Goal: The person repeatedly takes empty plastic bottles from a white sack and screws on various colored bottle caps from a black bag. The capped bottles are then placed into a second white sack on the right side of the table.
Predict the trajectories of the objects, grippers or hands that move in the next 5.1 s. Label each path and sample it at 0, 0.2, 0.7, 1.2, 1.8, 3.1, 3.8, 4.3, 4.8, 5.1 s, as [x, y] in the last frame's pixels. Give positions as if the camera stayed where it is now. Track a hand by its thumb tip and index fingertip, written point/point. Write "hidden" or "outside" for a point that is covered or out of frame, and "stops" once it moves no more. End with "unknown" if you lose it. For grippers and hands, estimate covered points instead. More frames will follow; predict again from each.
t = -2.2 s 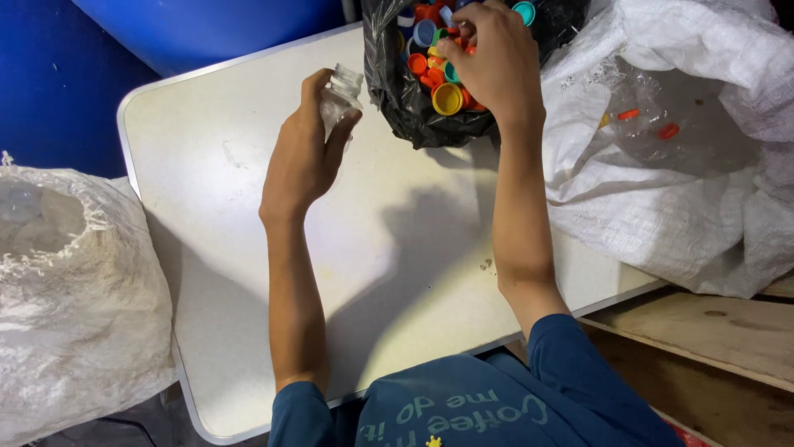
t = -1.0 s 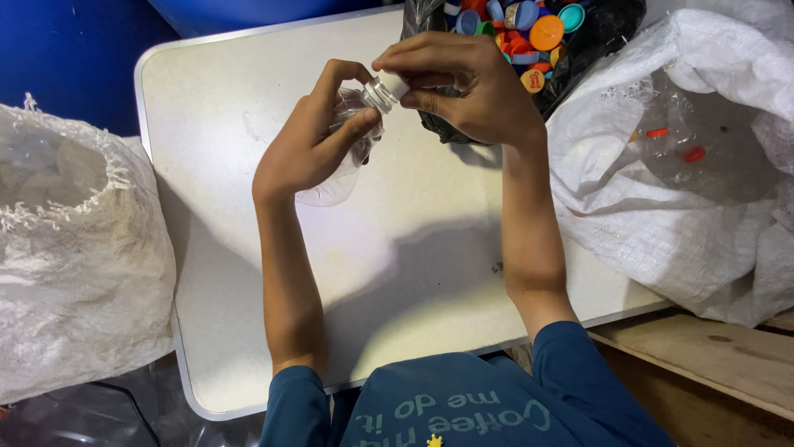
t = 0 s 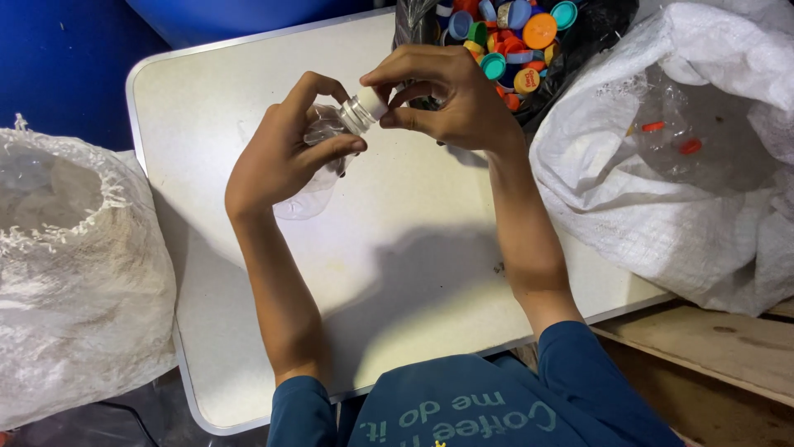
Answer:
clear plastic bottle: [319, 155] [322, 158] [331, 153] [349, 134] [355, 135] [358, 117] [356, 122] [347, 121] [337, 115] [334, 113]
white bottle cap: [372, 102] [370, 110] [384, 94] [492, 28] stops
left hand: [365, 142]/[345, 97] [370, 150]/[342, 106] [376, 145]/[352, 103] [394, 131]/[365, 88] [401, 134]/[372, 92] [390, 114]/[377, 84] [368, 83]/[357, 81] [363, 82]/[349, 78] [356, 71]/[334, 76] [362, 76]/[337, 78]
right hand: [380, 124]/[375, 84] [371, 128]/[368, 103] [379, 96]/[393, 105] outside outside [491, 4]/outside [391, 118]/[385, 85] [391, 112]/[383, 84] [410, 71]/[385, 40] [385, 99]/[380, 83]

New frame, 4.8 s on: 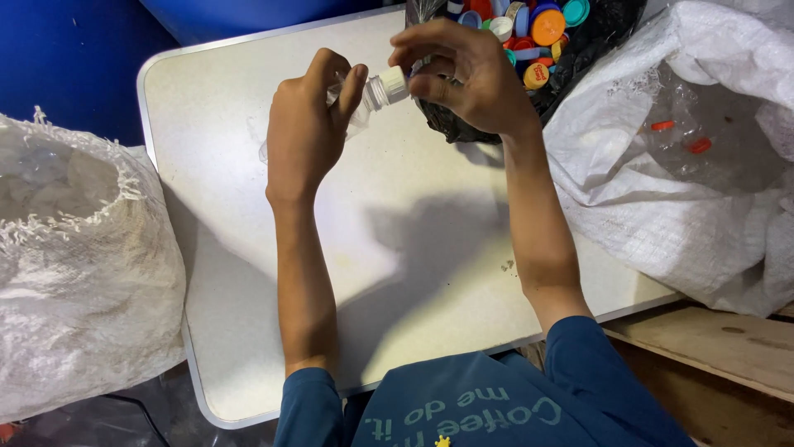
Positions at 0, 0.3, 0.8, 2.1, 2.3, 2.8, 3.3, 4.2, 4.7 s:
clear plastic bottle: [347, 114] [344, 112] [319, 106] [370, 118] [383, 123] [369, 131] [357, 104] [385, 117] [378, 111]
white bottle cap: [393, 83] [396, 89] [483, 13] [492, 15] stops
teal bottle cap: [509, 58] [509, 58] [509, 58] [482, 49] [424, 97] [405, 109] [399, 85] [406, 103] hidden
left hand: [367, 71]/[345, 75] [372, 76]/[348, 78] [329, 65]/[314, 83] [385, 73]/[369, 92] [394, 72]/[390, 101] [380, 76]/[371, 97] [375, 67]/[356, 81] [387, 71]/[382, 97] [400, 75]/[381, 86]
right hand: [422, 71]/[397, 41] [395, 98]/[390, 84] [482, 19]/[488, 3] [484, 64]/[484, 19] [423, 114]/[415, 77] [397, 137]/[391, 96] [389, 111]/[387, 79] [411, 69]/[408, 73] [414, 62]/[411, 69]

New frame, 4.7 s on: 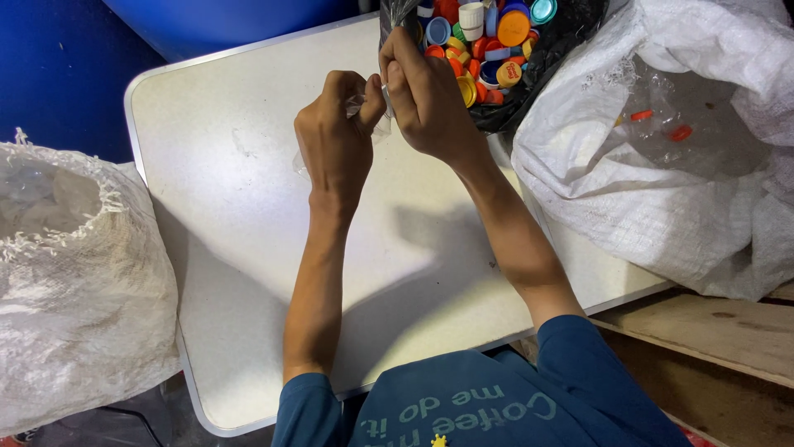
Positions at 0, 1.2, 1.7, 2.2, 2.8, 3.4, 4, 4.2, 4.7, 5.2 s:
clear plastic bottle: [360, 115] [733, 115] [661, 122] hidden hidden hidden hidden [694, 161] stops
teal bottle cap: hidden [730, 93] [638, 116] hidden hidden hidden [656, 147] stops
clear bottle with wide orange neck ring: hidden hidden hidden hidden hidden [12, 409] outside [54, 343] [392, 143] [451, 158]
large orange bottle cap: [514, 29] [514, 29] [514, 29] [514, 29] [514, 29] [514, 29] [514, 29] [514, 29] [514, 29] [542, 38]
left hand: [377, 78]/[361, 90] [610, 154]/[627, 113] [629, 125]/[663, 70] [500, 137]/[499, 66] outside [30, 431]/outside outside [66, 353]/[3, 386] [421, 166]/[374, 146] [490, 160]/[462, 106]
right hand: [389, 64]/[388, 70] [699, 86]/[720, 74] [647, 100]/[639, 86] [541, 96]/[553, 12] outside [55, 405]/outside outside [94, 352]/[33, 295] [406, 112]/[416, 107] [543, 38]/[556, 20]

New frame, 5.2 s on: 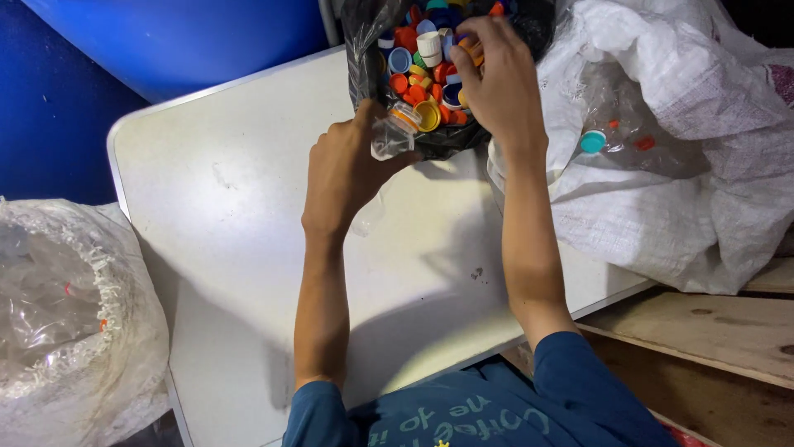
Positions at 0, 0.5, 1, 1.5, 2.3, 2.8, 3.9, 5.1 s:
clear bottle with wide orange neck ring: [380, 161] [336, 142] [321, 172] [331, 195] [328, 187] [307, 173] [336, 244] [333, 123]
large orange bottle cap: [469, 50] [477, 43] [449, 30] [392, 132] [377, 124] [356, 126] [373, 171] [414, 69]
left hand: [417, 161]/[385, 112] [377, 141]/[344, 98] [364, 140]/[326, 101] [384, 172]/[367, 131] [360, 159]/[360, 130] [358, 168]/[323, 127] [345, 252]/[391, 215] [319, 124]/[299, 111]
right hand: [453, 48]/[463, 32] [460, 48]/[481, 28] [440, 56]/[445, 25] [400, 160]/[377, 125] [376, 153]/[355, 111] [352, 142]/[346, 113] [364, 158]/[373, 158] [393, 93]/[401, 63]

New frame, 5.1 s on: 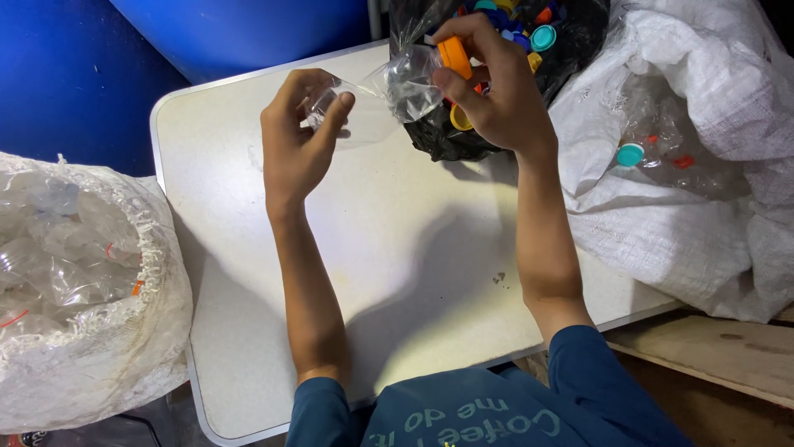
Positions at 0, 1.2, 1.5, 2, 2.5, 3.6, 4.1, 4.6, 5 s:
clear bottle with wide orange neck ring: [378, 93] outside [731, 101] [673, 149] stops
large orange bottle cap: [454, 58] outside [764, 133] [692, 147] [633, 159] stops
slim clear bottle with orange neck ring: hidden hidden hidden hidden hidden hidden outside outside [247, 150]
left hand: [359, 103]/[341, 90] [661, 108]/[733, 55] [650, 108]/[705, 51] [594, 109]/[606, 93] [392, 135]/[393, 115] outside [68, 358]/outside [18, 280]/outside [301, 164]/[235, 116]
right hand: [433, 76]/[444, 48] outside [728, 101]/[751, 94] [638, 99]/[668, 87] [460, 144]/[459, 100] [5, 320]/outside [56, 300]/outside unknown

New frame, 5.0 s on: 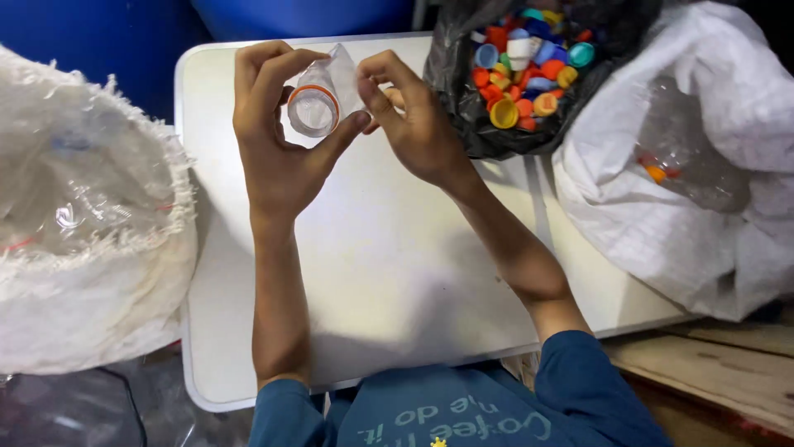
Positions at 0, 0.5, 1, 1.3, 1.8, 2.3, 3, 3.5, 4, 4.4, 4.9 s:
slim clear bottle with orange neck ring: [323, 93] [425, 127] [440, 146] [434, 153] [430, 160] [412, 188] [415, 168] [412, 156] [419, 142] [410, 173] [395, 182]
yellow cap with red print: [545, 104] [545, 106] [545, 108] [568, 88] [482, 96] [449, 141] [447, 127] [441, 131] [432, 121] stops
left hand: [376, 115]/[330, 53] [454, 128]/[437, 110] [467, 151]/[457, 123] [470, 150]/[455, 126] [468, 148]/[451, 135] [459, 174]/[446, 171] [454, 165]/[431, 149] [433, 157]/[422, 136] [424, 147]/[414, 130] [448, 175]/[442, 156] [438, 167]/[429, 162]
right hand: [360, 84]/[360, 77] [540, 71]/[534, 64] [553, 119]/[558, 87] [571, 92]/[578, 73] [503, 112]/[503, 83] [471, 150]/[463, 131] [467, 126]/[459, 101] [441, 120]/[464, 122] [442, 96]/[459, 128] [445, 114]/[464, 129] [427, 120]/[453, 126]

